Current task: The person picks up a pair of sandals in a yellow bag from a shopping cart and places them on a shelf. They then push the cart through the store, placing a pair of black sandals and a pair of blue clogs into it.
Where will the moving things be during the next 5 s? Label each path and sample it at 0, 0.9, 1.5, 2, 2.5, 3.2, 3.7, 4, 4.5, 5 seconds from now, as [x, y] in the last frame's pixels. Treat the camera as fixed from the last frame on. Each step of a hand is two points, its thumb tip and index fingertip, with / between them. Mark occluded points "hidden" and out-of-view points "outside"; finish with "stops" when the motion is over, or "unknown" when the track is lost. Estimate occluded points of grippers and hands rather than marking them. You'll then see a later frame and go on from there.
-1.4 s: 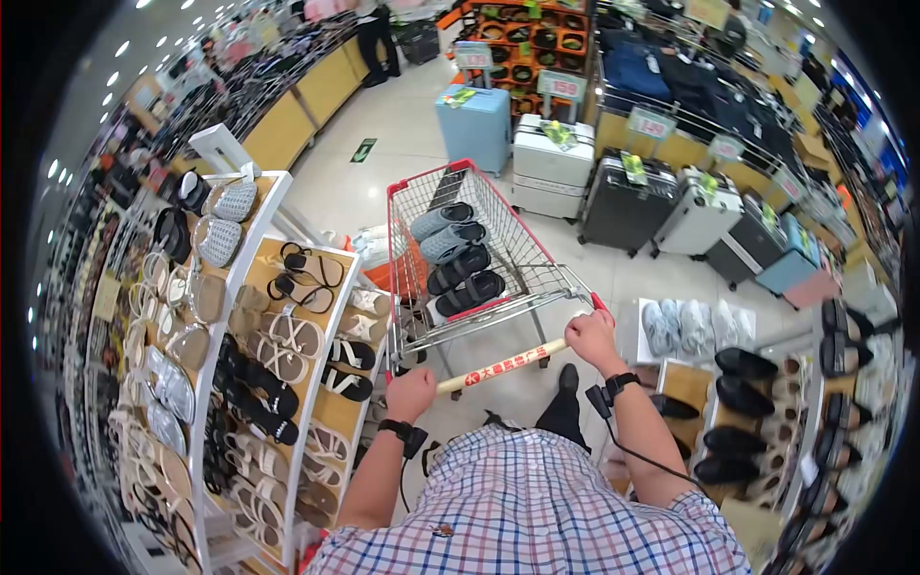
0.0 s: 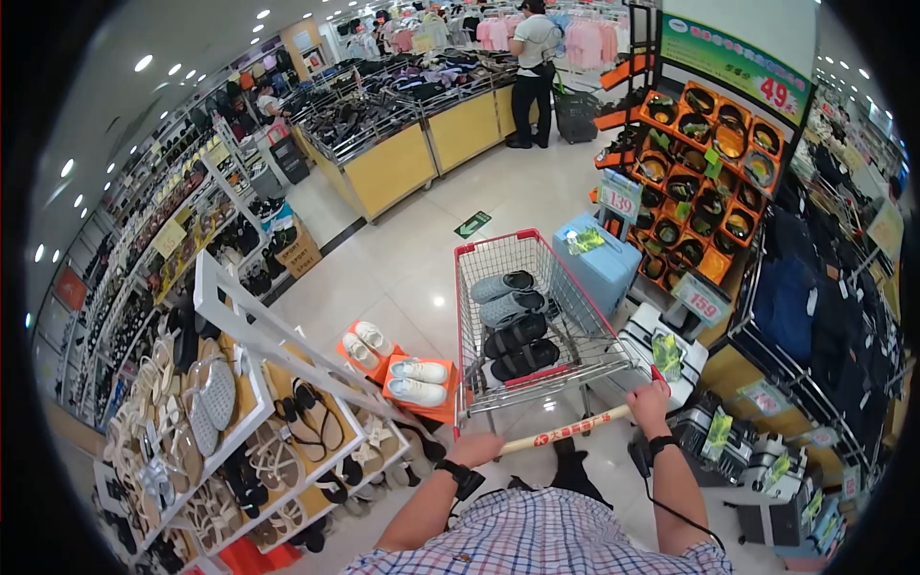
metal shopping cart with red trim: [529, 333] [474, 239] [424, 207] [377, 192] [334, 207] [284, 235] [236, 246] [215, 258] [189, 290] [169, 315]
left hand: [495, 448]/[490, 451] [482, 316]/[479, 331] [437, 260]/[437, 274] [405, 226]/[408, 237] [362, 217]/[366, 225] [303, 234]/[308, 239] [256, 256]/[260, 261] [231, 277]/[233, 280] [201, 298]/[204, 301] [182, 332]/[183, 334]
right hand: [632, 395]/[637, 399] [566, 253]/[572, 257] [497, 196]/[503, 200] [444, 172]/[450, 175] [393, 173]/[398, 173] [331, 188]/[336, 188] [283, 211]/[289, 211] [249, 230]/[256, 230] [219, 256]/[224, 256] [192, 286]/[197, 284]

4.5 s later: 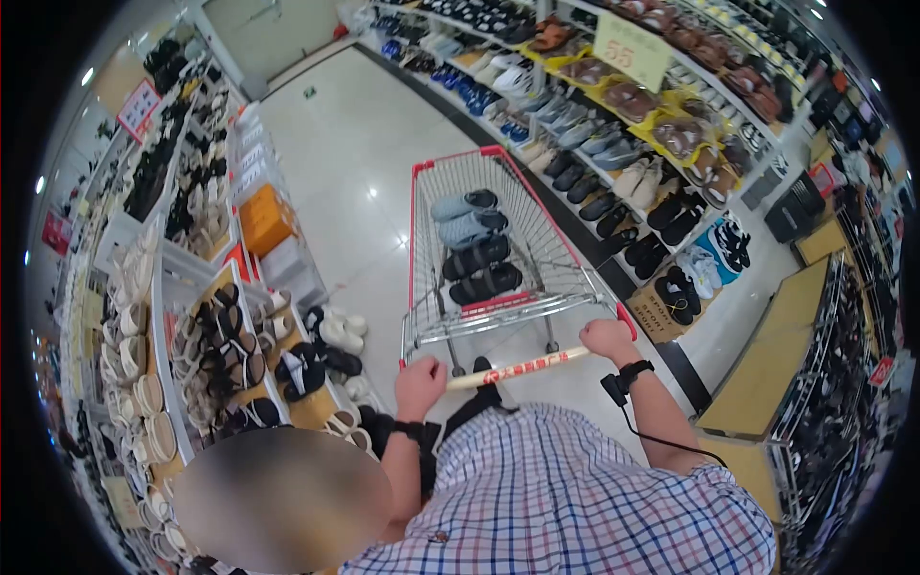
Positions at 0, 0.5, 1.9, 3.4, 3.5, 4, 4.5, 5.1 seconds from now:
metal shopping cart with red trim: [489, 266] [442, 187] [363, 90] [365, 51] stops
left hand: [442, 362]/[435, 371] [387, 276]/[383, 283] [324, 143]/[317, 146] [317, 93]/[317, 97] [315, 93]/[320, 96] [349, 83]/[353, 86] [370, 93]/[373, 98] [369, 101]/[372, 107]
right hand: [587, 333]/[591, 339] [522, 236]/[532, 246] [421, 104]/[426, 109] [395, 45]/[396, 48] [398, 40]/[399, 42] [405, 48]/[408, 49] stops

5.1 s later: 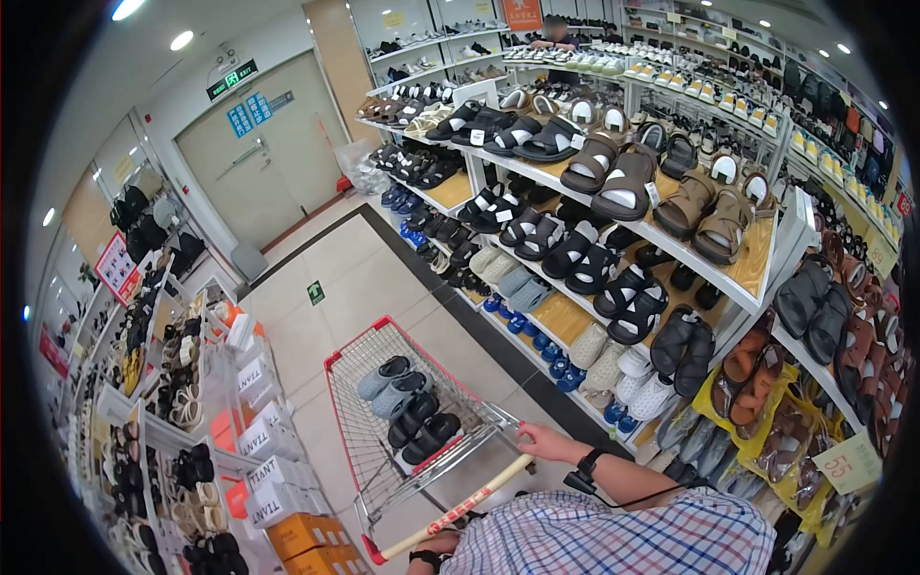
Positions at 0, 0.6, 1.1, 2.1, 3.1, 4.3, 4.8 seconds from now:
metal shopping cart with red trim: [415, 428] [399, 430] [388, 450] [381, 452] [325, 435] [271, 386] [256, 389]
left hand: [468, 543]/[470, 541] [388, 546]/[390, 548] [406, 531]/[400, 533] [417, 538]/[412, 537] [335, 496]/[333, 492] [278, 448]/[275, 449] [268, 450]/[270, 452]
right hand: [520, 447]/[520, 437] [522, 444]/[520, 435] [524, 445]/[529, 433] [507, 477]/[508, 466] [416, 459]/[417, 454] [334, 409]/[341, 402] [326, 408]/[331, 399]

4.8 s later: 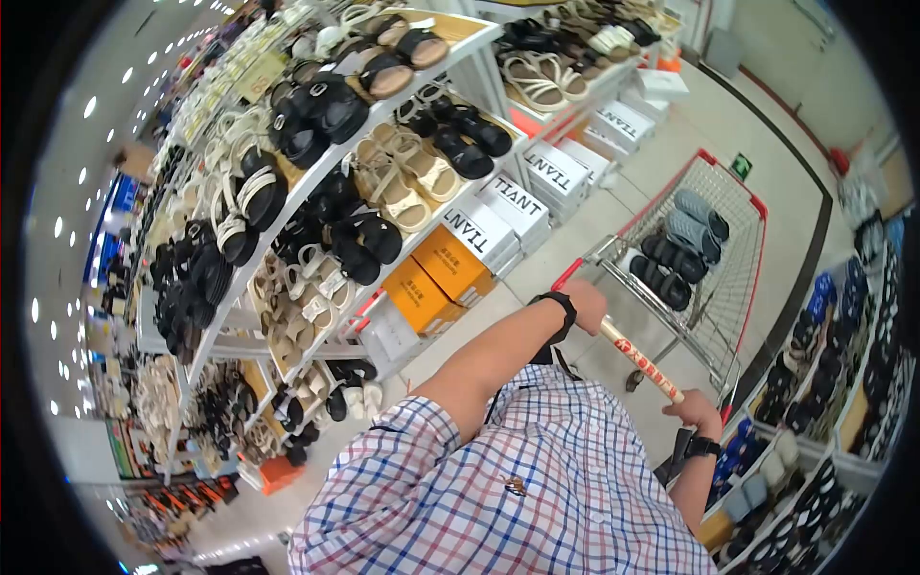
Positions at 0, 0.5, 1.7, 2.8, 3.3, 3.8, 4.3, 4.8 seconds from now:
metal shopping cart with red trim: [671, 273] [656, 242] [640, 196] [628, 175] [646, 172] [683, 172] [725, 198] [756, 192]
left hand: [587, 328]/[584, 320] [574, 278]/[574, 275] [569, 244]/[572, 244] [557, 208]/[560, 208] [561, 201]/[562, 200] [582, 201]/[581, 199] [615, 225]/[610, 219] [645, 192]/[636, 181]
right hand: [665, 413]/[677, 411] [643, 389]/[656, 395] [632, 359]/[637, 359] [617, 316]/[625, 320] [621, 315]/[635, 324] [649, 303]/[660, 315] [683, 334]/[687, 343] [724, 294]/[725, 300]

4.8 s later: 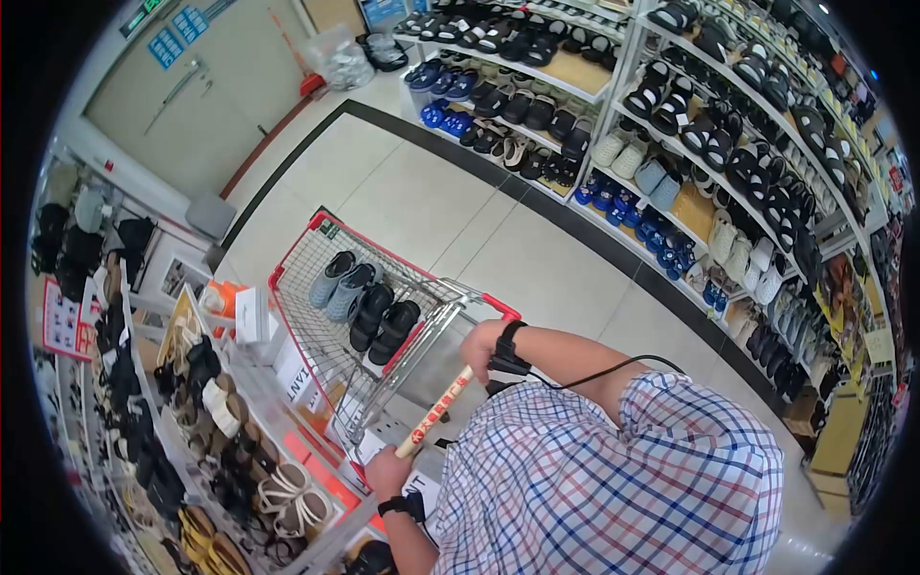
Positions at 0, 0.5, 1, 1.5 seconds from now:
metal shopping cart with red trim: [374, 328] [362, 279] [341, 227] [353, 187]
left hand: [408, 453]/[397, 458] [379, 397]/[368, 399] [367, 351]/[356, 356] [370, 297]/[367, 310]
right hand: [488, 383]/[486, 369] [448, 308]/[447, 301] [430, 256]/[429, 250] [426, 204]/[423, 201]

